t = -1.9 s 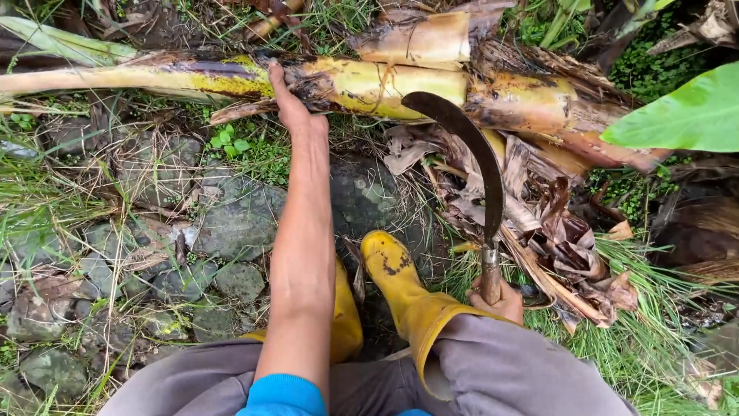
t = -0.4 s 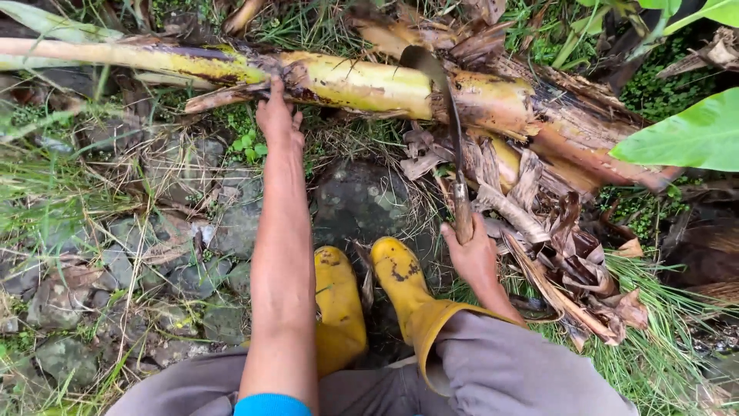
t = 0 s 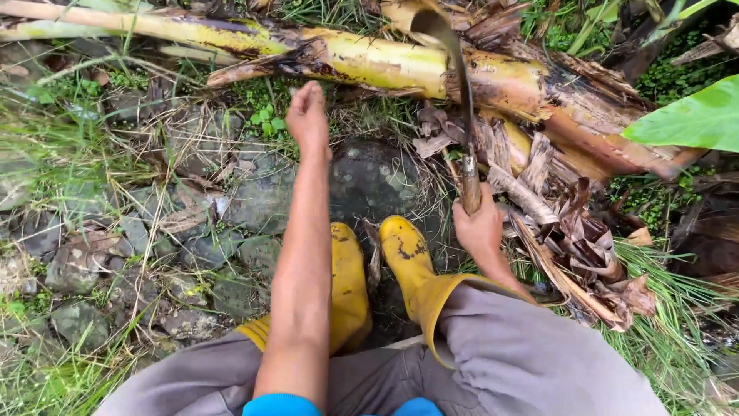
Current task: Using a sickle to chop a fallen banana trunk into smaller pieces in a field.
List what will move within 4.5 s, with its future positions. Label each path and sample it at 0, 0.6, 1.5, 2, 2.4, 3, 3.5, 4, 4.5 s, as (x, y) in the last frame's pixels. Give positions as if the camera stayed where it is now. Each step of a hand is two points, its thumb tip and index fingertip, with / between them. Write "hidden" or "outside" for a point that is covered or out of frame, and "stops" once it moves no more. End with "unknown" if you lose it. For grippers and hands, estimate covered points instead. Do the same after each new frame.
curved sickle with wooden handle: (468, 110) (481, 99) (449, 127) (468, 126) (458, 129) (460, 96) (471, 90) (460, 102) (478, 100)
long banana trunk: (306, 53) (306, 53) (306, 53) (306, 40) (306, 39) (306, 11) (307, 14) (297, 24) (297, 28)
left hand: (317, 88)/(314, 82) (366, 111)/(380, 118) (357, 93)/(342, 105) (327, 49)/(330, 55) (329, 45)/(331, 49) (317, 28)/(318, 25) (315, 26)/(316, 30) (294, 37)/(301, 42) (283, 64)/(292, 52)
right hand: (456, 207)/(466, 196) (466, 194)/(475, 177) (458, 215)/(463, 205) (490, 233)/(491, 215) (465, 212)/(472, 201) (452, 188)/(454, 184) (477, 182)/(476, 176) (448, 200)/(450, 192) (455, 192)/(456, 186)

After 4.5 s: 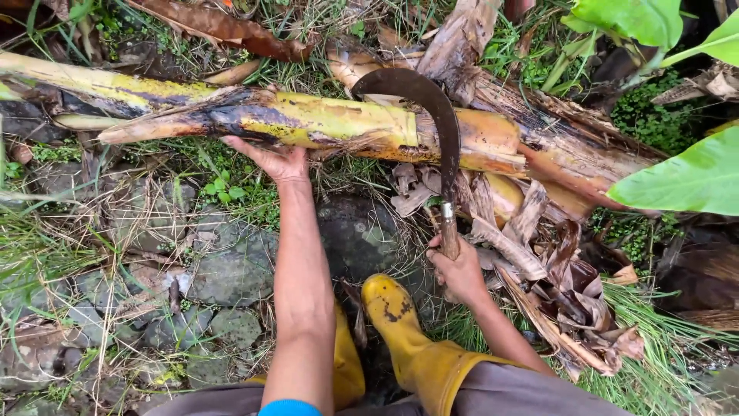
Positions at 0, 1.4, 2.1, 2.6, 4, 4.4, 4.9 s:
curved sickle with wooden handle: (449, 150) (482, 125) (438, 126) (473, 125) (433, 160) (460, 143) (437, 211)
long banana trunk: (233, 113) (220, 82) (232, 73) (238, 93) (239, 92) (231, 102) (235, 104)
left hand: (226, 139)/(240, 108) (238, 89)/(242, 77) (252, 53)/(267, 55) (245, 106)/(255, 74) (281, 95)/(281, 108) (285, 93)/(283, 106) (270, 66)/(260, 92)
right hand: (431, 249)/(433, 242) (448, 236)/(447, 229) (447, 226)/(454, 208) (454, 228)/(454, 220) (434, 262)/(441, 250) (450, 250)/(454, 244) (446, 253)/(442, 228)

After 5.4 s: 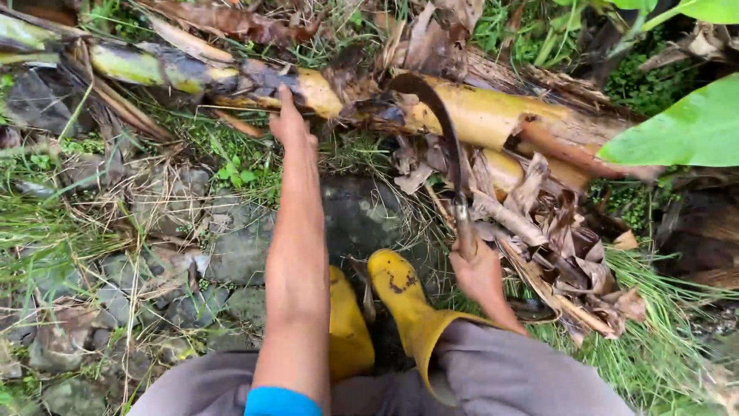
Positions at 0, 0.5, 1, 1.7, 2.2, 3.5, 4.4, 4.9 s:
curved sickle with wooden handle: (453, 156) (511, 147) (532, 141) (524, 145) (501, 143) (458, 177) (444, 176) (460, 192)
short yellow-orange banana trunk piece: (468, 113) (474, 118) (504, 155) (531, 170) (539, 174) stops
left hand: (287, 93)/(280, 114) (408, 125)/(375, 115) (450, 199)/(428, 182) (472, 209)/(449, 184) (464, 222)/(463, 213) (374, 185)/(365, 171) (375, 173)/(378, 164) (372, 178)/(375, 171)
right hand: (453, 261)/(455, 257) (466, 264)/(468, 258) (476, 253)/(478, 248) (475, 256)/(478, 251) (466, 259)/(468, 253) (449, 279)/(454, 273) (441, 269)/(442, 264) (454, 292)/(460, 281)

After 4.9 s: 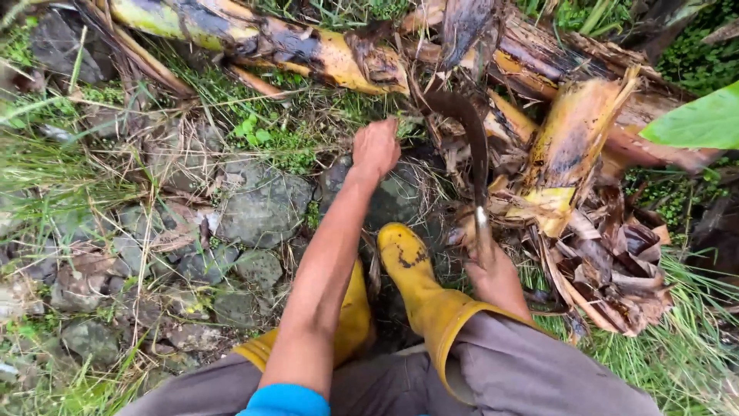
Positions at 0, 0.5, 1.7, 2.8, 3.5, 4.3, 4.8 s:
curved sickle with wooden handle: (479, 168) (477, 179) (504, 205) (481, 141) (479, 152) (426, 136) (488, 134)
clump of grass and weeds: (387, 119) (380, 136) (418, 149) (345, 116) (331, 109) (324, 111) (330, 117)
left hand: (388, 150)/(392, 143) (403, 174)/(391, 144) (404, 156)/(402, 155) (366, 133)/(325, 98) (333, 135)/(336, 125) (340, 136)/(332, 126) (345, 148)/(337, 132)
right hand: (465, 271)/(472, 260) (467, 282)/(471, 268) (502, 311)/(505, 291) (461, 259)/(472, 252) (466, 259)/(479, 261) (451, 218)/(458, 204) (450, 250)/(462, 241)

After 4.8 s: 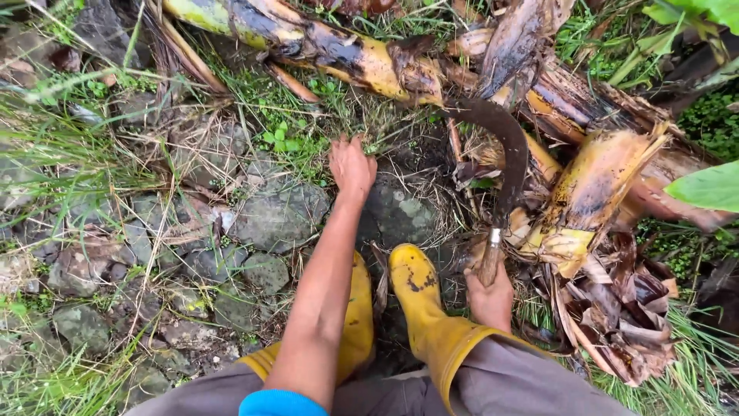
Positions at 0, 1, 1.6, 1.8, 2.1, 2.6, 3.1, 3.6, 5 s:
curved sickle with wooden handle: (514, 168) (555, 133) (466, 135) (472, 172) (468, 149) (451, 135) (481, 165) (459, 181) (449, 142)
clump of grass and weeds: (358, 129) (388, 116) (387, 109) (393, 124) (369, 110) (364, 122) (379, 111) (332, 106) (316, 114)
left hand: (369, 161)/(362, 145) (395, 149)/(374, 99) (384, 137)/(381, 134) (378, 151)/(373, 148) (368, 155)/(359, 126) (369, 149)/(368, 146) (361, 138)/(357, 134) (343, 144)/(316, 127) (329, 157)/(306, 157)
right hand: (463, 277)/(475, 269) (474, 236)/(497, 227) (447, 238)/(461, 233) (458, 259)/(467, 251) (457, 247)/(464, 245) (440, 237)/(450, 234) (459, 264)/(465, 258) (456, 277)/(462, 272) (435, 245)/(439, 237)

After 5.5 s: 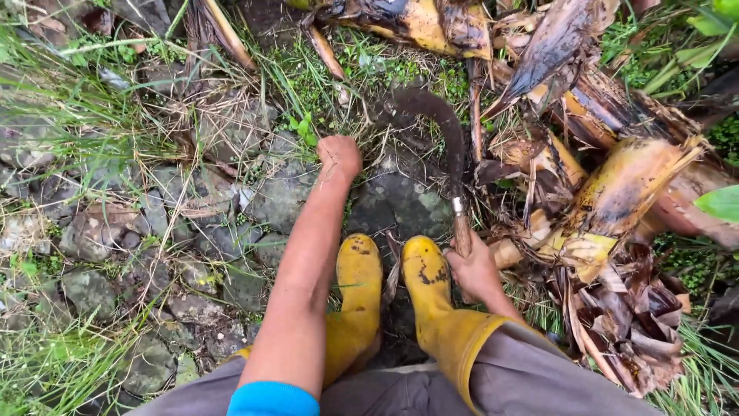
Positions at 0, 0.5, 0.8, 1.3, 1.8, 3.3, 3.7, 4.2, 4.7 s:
curved sickle with wooden handle: (454, 156) (446, 162) (462, 156) (440, 153) (390, 140) (476, 113) (487, 109) (494, 108) (507, 105)
clump of grass and weeds: (344, 125) (300, 95) (297, 91) (304, 118) (315, 115) (365, 62) (369, 52) (390, 73) (389, 111)
left hand: (348, 153)/(345, 156) (324, 128)/(305, 139) (318, 134)/(290, 125) (312, 144)/(302, 143) (325, 143)/(312, 153) (363, 99)/(348, 60) (370, 80)/(357, 75) (383, 118)/(376, 120) (392, 159)/(382, 152)
right hand: (447, 252)/(453, 247) (456, 259)/(459, 253) (460, 263)/(463, 256) (439, 252)/(443, 246) (411, 234)/(416, 216) (448, 214)/(454, 210) (450, 213)/(457, 211) (454, 216)/(461, 213) (459, 220)/(466, 218)

